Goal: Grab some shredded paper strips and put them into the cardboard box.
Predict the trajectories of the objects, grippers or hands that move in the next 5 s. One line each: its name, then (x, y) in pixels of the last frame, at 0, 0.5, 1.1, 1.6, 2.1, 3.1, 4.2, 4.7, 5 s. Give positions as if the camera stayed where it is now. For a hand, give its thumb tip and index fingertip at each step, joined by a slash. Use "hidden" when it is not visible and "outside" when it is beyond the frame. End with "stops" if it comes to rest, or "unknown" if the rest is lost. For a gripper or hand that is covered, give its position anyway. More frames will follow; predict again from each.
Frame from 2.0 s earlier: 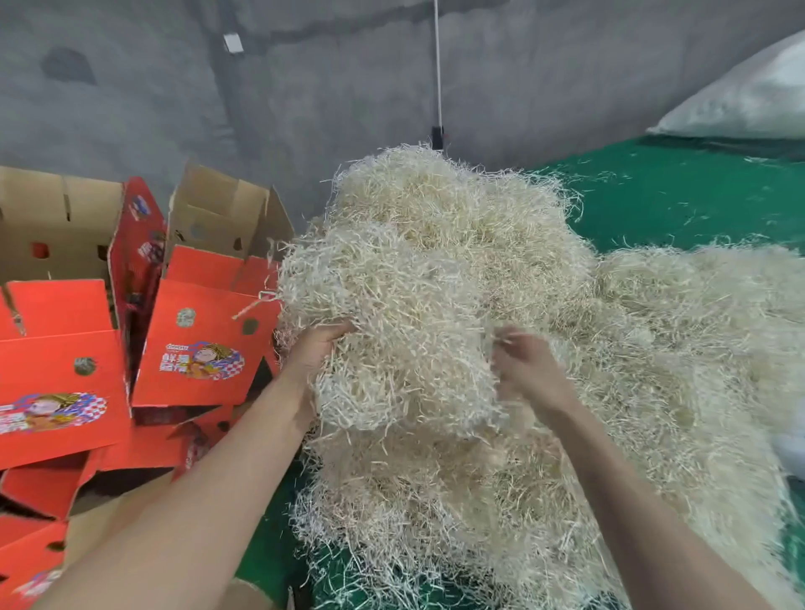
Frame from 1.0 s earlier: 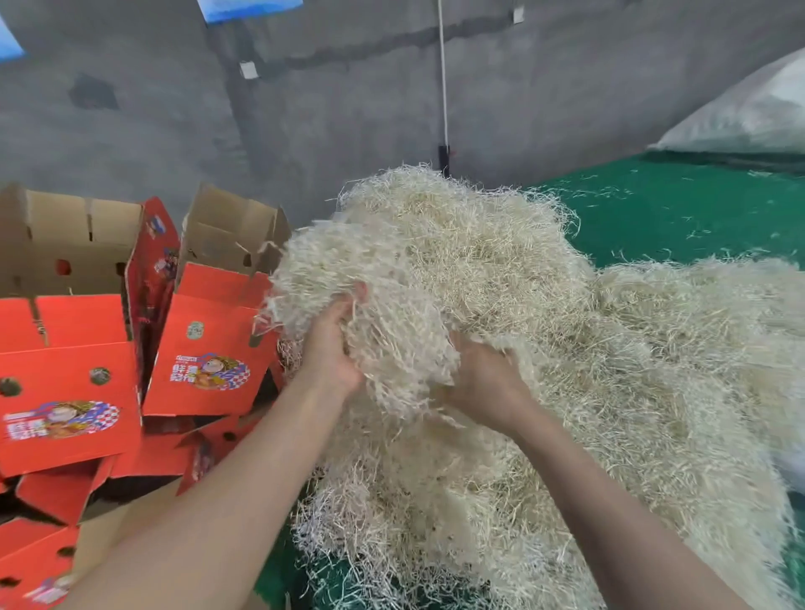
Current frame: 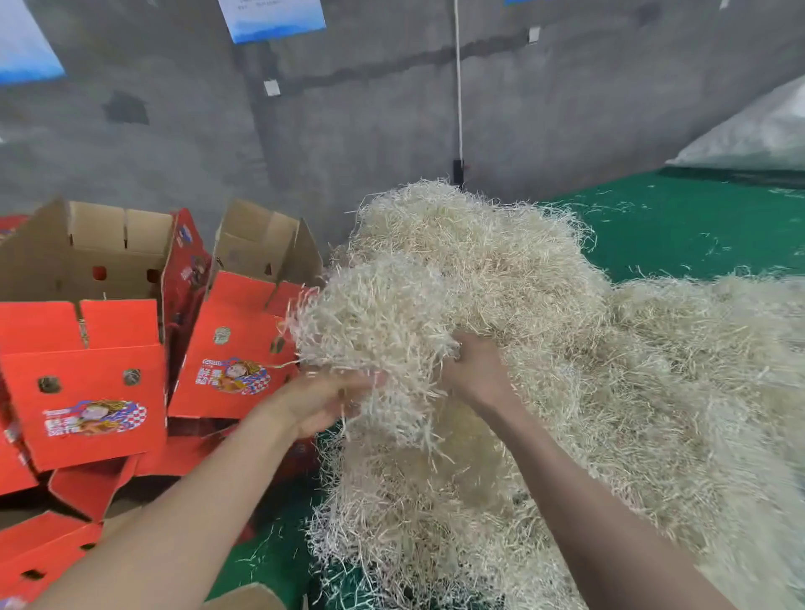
bunch of shredded paper strips: (377, 342) (359, 339) (336, 335) (341, 330) (286, 312) outside outside outside outside
right hand: (442, 368)/(433, 337) (513, 418)/(504, 404) (385, 440)/(388, 432) (424, 389)/(428, 403) (346, 346)/(374, 233) outside outside outside outside

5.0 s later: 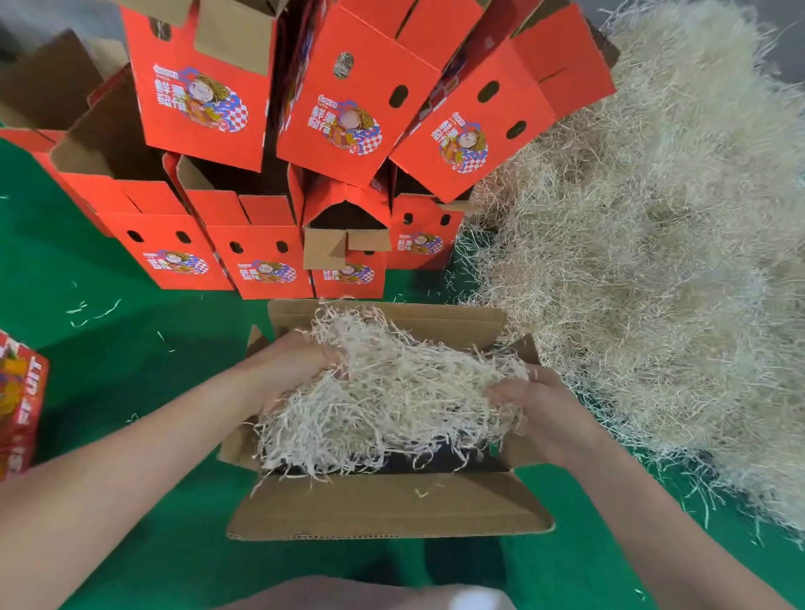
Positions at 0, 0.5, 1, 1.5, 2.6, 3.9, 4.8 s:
bunch of shredded paper strips: (384, 396) (383, 403) (408, 412) (410, 401) (400, 396) (390, 415) (379, 434)
left hand: (338, 359)/(326, 353) (365, 380)/(362, 375) (349, 425)/(346, 391) (350, 384)/(343, 342) (380, 386)/(332, 346) (366, 396)/(316, 357) (374, 424)/(348, 394)
right hand: (469, 395)/(491, 377) (449, 412)/(457, 340) (461, 393)/(487, 355) (445, 409)/(452, 358) (433, 410)/(438, 356) (453, 406)/(447, 382) (431, 424)/(437, 419)

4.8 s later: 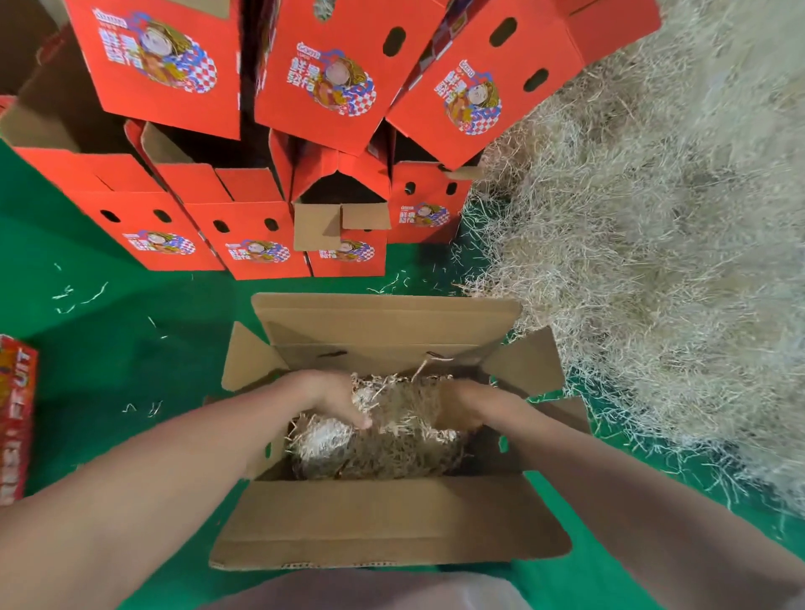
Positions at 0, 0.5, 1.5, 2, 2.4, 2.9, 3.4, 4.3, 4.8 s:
red cardboard fruit box: (392, 434) (392, 434) (392, 434) (392, 434) (392, 434) (392, 434) (392, 434) (256, 381) (214, 371)
bunch of shredded paper strips: (380, 428) (378, 426) (378, 429) (383, 426) (383, 431) (381, 430) (380, 431) (289, 397) (217, 385)
left hand: (375, 419)/(348, 385) (319, 433)/(311, 432) (315, 416)/(342, 396) (331, 430)/(361, 411) (330, 408)/(336, 422) (297, 458)/(303, 467) (318, 445)/(332, 433) (275, 422)/(257, 439) (133, 418)/(145, 396)
right hand: (435, 417)/(441, 411) (429, 434)/(401, 427) (408, 428)/(397, 408) (434, 458)/(430, 458) (427, 429)/(387, 416) (449, 458)/(451, 457) (448, 447)/(444, 438) (361, 304)/(365, 294) (280, 359)/(273, 310)

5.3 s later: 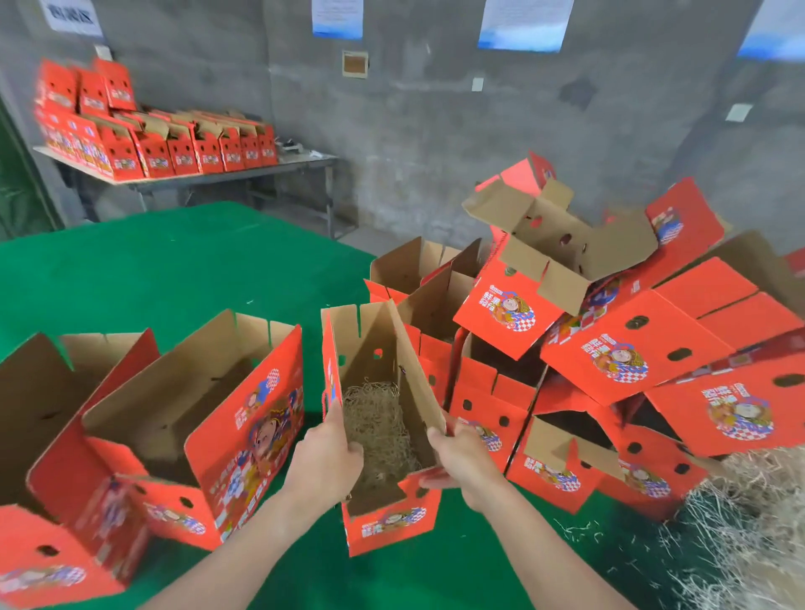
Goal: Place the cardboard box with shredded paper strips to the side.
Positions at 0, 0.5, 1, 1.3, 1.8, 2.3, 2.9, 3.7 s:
red cardboard fruit box: (384, 434) (341, 334) (342, 328) (371, 301) (364, 297) stops
red cardboard fruit box: (204, 428) (204, 428) (204, 428) (204, 428) (204, 428) (348, 460) outside (462, 536)
bunch of shredded paper strips: (377, 438) (335, 324) (336, 319) (368, 296) (361, 290) (361, 290) hidden hidden
left hand: (343, 435)/(335, 384) (312, 311)/(323, 297) (323, 307)/(324, 299) (324, 299)/(327, 288) (285, 291)/(291, 298) (313, 342)/(321, 345) outside/(456, 585) outside
right hand: (428, 427)/(432, 411) (363, 321)/(383, 324) (351, 346)/(345, 349) (378, 318)/(375, 320) (292, 296)/(323, 321) (359, 363)/(353, 371) (557, 536)/(548, 530) outside

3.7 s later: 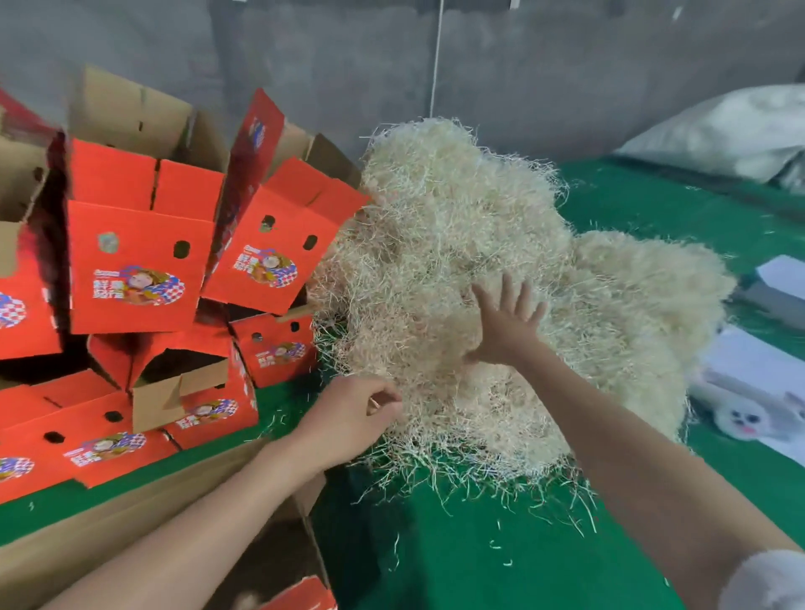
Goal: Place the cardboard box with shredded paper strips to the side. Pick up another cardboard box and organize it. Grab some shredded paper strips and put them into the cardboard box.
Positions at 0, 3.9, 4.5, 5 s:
bunch of shredded paper strips: hidden (340, 226) (393, 226) (436, 207)
right hand: (459, 357)/(474, 278) (394, 307)/(391, 301) (433, 268)/(436, 274) (483, 248)/(480, 238)

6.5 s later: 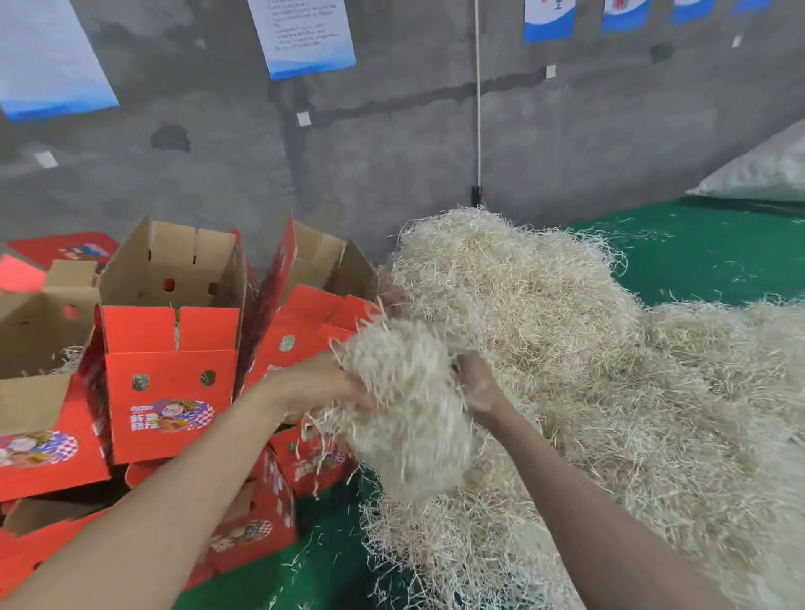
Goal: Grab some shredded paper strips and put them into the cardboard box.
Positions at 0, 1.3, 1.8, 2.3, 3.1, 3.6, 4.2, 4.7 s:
bunch of shredded paper strips: (402, 405) outside outside outside outside outside outside outside
right hand: (447, 374)/(434, 380) (209, 605)/(183, 568) outside outside outside outside outside outside

